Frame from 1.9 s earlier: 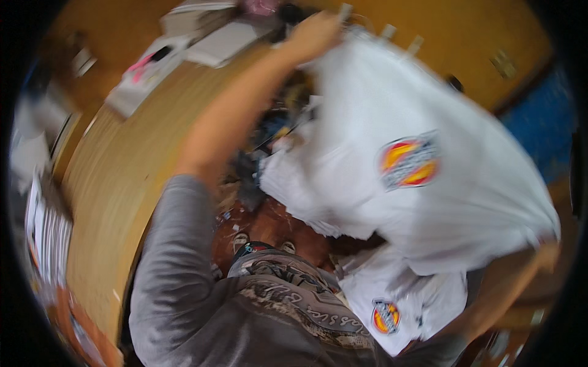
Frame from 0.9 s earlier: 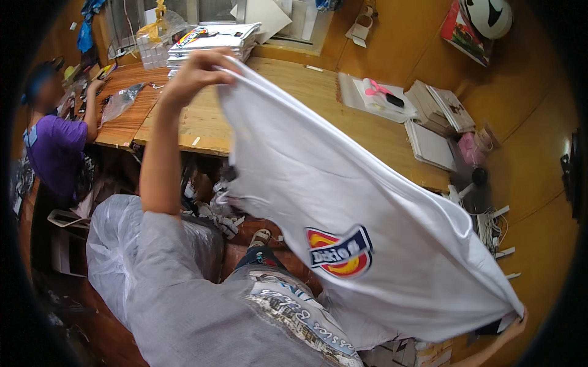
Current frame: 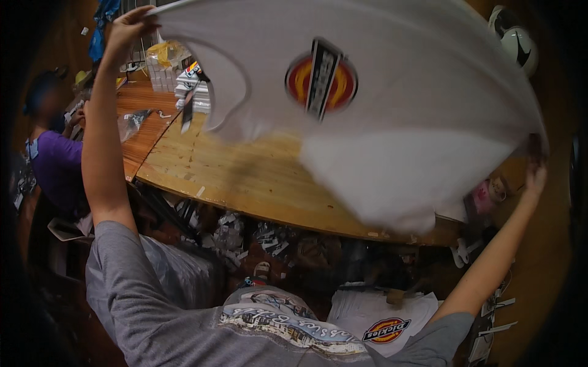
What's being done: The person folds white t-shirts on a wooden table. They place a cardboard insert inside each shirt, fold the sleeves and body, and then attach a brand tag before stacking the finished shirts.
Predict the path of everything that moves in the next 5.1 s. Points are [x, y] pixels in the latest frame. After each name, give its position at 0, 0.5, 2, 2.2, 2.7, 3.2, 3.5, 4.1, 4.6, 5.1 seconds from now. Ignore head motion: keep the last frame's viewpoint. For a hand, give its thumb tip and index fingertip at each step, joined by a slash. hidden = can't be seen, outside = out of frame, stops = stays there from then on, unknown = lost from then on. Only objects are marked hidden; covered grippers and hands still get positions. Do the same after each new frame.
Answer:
white sleeveless Dickies shirt: [367, 101] [315, 179] [298, 189] [305, 189] [308, 195] [318, 191] [317, 185] [320, 187] [329, 189] [313, 204]
left hand: [153, 25]/[158, 14] [155, 153]/[161, 149] [289, 151]/[290, 142] [287, 153]/[289, 143] [290, 140]/[287, 137] [271, 149]/[276, 135] [223, 136]/[226, 124] [216, 150]/[214, 141] [234, 171]/[231, 159] unknown
right hand: [539, 153]/[535, 143] [465, 245]/[465, 239] [355, 163]/[355, 156] [386, 183]/[384, 179] [399, 176]/[402, 179] [399, 169]/[402, 172] [396, 166]/[403, 165] [388, 208]/[396, 201] [406, 247]/[419, 242] [400, 256]/[402, 258]

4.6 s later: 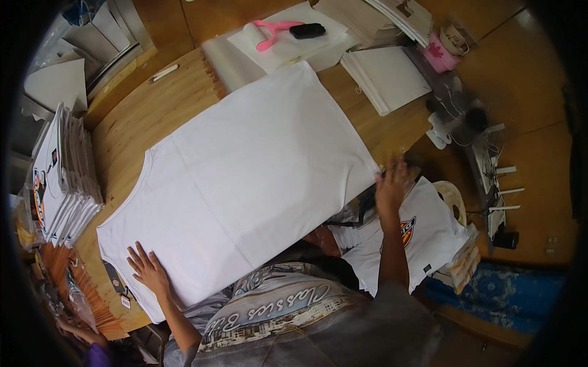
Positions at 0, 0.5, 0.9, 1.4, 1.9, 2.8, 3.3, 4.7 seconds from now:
white sleeveless Dickies shirt: [239, 188] [239, 189] [241, 193] [239, 175] [244, 159] [239, 161] [219, 190] [215, 172]
brown cardboard insert sheet: hidden hidden hidden hidden hidden [372, 20] outside [159, 273]
bundle of white printed sheets: [402, 14] [402, 14] [402, 14] [402, 14] outside outside stops
right hand: [377, 176]/[391, 161] [374, 179]/[377, 176] [335, 152]/[340, 136] [386, 40]/[388, 39] [407, 23]/[408, 27] [399, 5]/outside [332, 10]/[321, 1] [285, 98]/[285, 75]

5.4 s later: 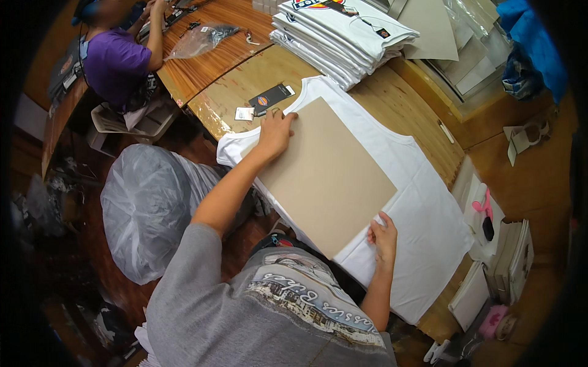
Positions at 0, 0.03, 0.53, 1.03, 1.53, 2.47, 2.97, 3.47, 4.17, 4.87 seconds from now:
white sleeveless Dickies shirt: [390, 216] [390, 216] [390, 216] [379, 209] [395, 210] [397, 203] [399, 203] [412, 194] [407, 209] [407, 209]
small white thread snips: [447, 132] [447, 132] [447, 132] [447, 132] [447, 132] [433, 146] [419, 149] [451, 150] [454, 146] [454, 146]
left hand: [289, 131]/[294, 116] [288, 129]/[293, 115] [284, 119]/[281, 108] [371, 127]/[376, 122] [410, 138]/[411, 133] [415, 137]/[417, 139] [418, 138]/[419, 139] [413, 129]/[421, 113] [335, 216]/[339, 194] [335, 213]/[337, 193]
right hand: [371, 220]/[378, 212] [369, 217]/[375, 209] [369, 208]/[379, 196] [459, 254]/[464, 261] [478, 235]/[485, 236] [432, 148]/[434, 145] [418, 150]/[423, 151] [435, 141]/[437, 139] [366, 150]/[374, 147] [363, 143]/[368, 138]

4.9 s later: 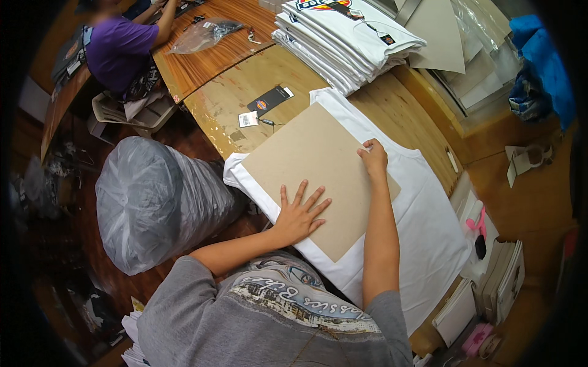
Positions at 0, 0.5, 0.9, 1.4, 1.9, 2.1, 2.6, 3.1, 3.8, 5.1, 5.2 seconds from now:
white sleeveless Dickies shirt: [400, 225] [380, 232] [374, 244] [379, 243] [390, 255] [398, 259] [388, 256] [382, 248] [382, 228] [354, 240] [359, 247]
brown cardboard insert sheet: [322, 179] [321, 177] [313, 177] [326, 192] stops
left hand: [324, 221]/[328, 201] [345, 193]/[355, 174] [355, 200]/[362, 188] [350, 210]/[359, 212] [348, 217]/[357, 216] [349, 217]/[355, 217] [347, 216]/[355, 218] [348, 220]/[357, 220] [305, 104]/[314, 104] [270, 253]/[287, 257] [275, 250]/[292, 249]
right hand: [359, 152]/[365, 146] [417, 162]/[422, 153] [374, 216]/[375, 210] [453, 247]/[454, 243] [365, 279]/[374, 270] [384, 247]/[395, 243] [437, 302]/[443, 297] [437, 262]/[450, 262] [333, 234]/[356, 214] [379, 340]/[380, 334] [386, 350]/[388, 345]

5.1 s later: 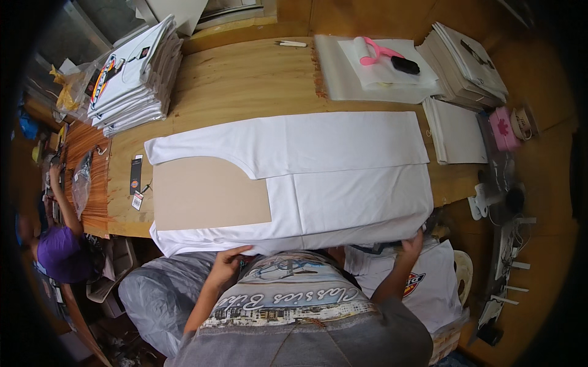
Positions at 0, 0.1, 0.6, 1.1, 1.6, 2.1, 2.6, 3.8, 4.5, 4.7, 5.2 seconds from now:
white sleeveless Dickies shirt: [289, 183] [293, 185] [296, 171] [304, 162] [307, 167] [308, 166] [281, 169] [304, 161] [339, 160] [342, 159] [336, 162]
left hand: [239, 260]/[250, 250] [232, 256]/[239, 244] [235, 177]/[230, 167] [244, 160]/[239, 158] [254, 163]/[248, 159] [257, 159]/[248, 154] [254, 152]/[249, 142] [148, 210]/[139, 219] [237, 203]/[227, 184] [236, 204]/[225, 184] [274, 191]/[268, 167]
right hand: [420, 222]/[415, 216] [431, 226]/[431, 219] [424, 154]/[428, 145] [414, 130]/[418, 127] [428, 182]/[435, 164] [411, 145]/[415, 136] [351, 141]/[355, 123] [248, 193]/[245, 168] [425, 138]/[428, 133] [418, 138]/[422, 132] [387, 170]/[399, 153]

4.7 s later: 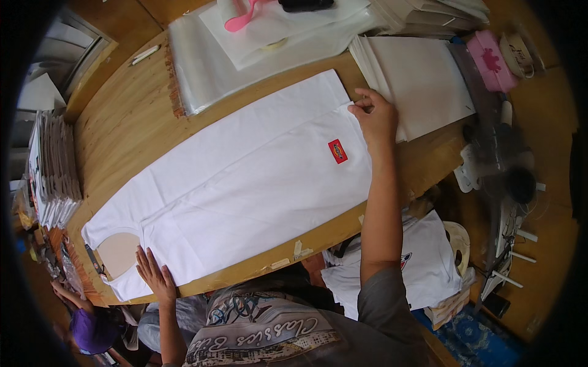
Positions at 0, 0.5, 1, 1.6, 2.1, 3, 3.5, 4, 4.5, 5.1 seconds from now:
white sleeveless Dickies shirt: [234, 188] [229, 194] [208, 199] [185, 220] [182, 214] [188, 207] [150, 276] [153, 242] [148, 246] [90, 247]
left hand: [163, 264]/[147, 249] [183, 245]/[166, 224] [284, 132]/[304, 136] [259, 166]/[238, 135] [310, 192]/[297, 156] [350, 203]/[344, 201] [141, 320]/[115, 293] [137, 278]/[138, 278] [139, 282]/[131, 290] [74, 265]/[57, 275]
right hand: [353, 107]/[360, 94] [307, 177]/[321, 145] [357, 169]/[368, 159] [290, 232]/[280, 221] [258, 144]/[244, 126] [320, 121]/[292, 109] [110, 97]/[109, 92] [105, 201]/[107, 194] [109, 209]/[105, 192] [49, 170]/[42, 154]

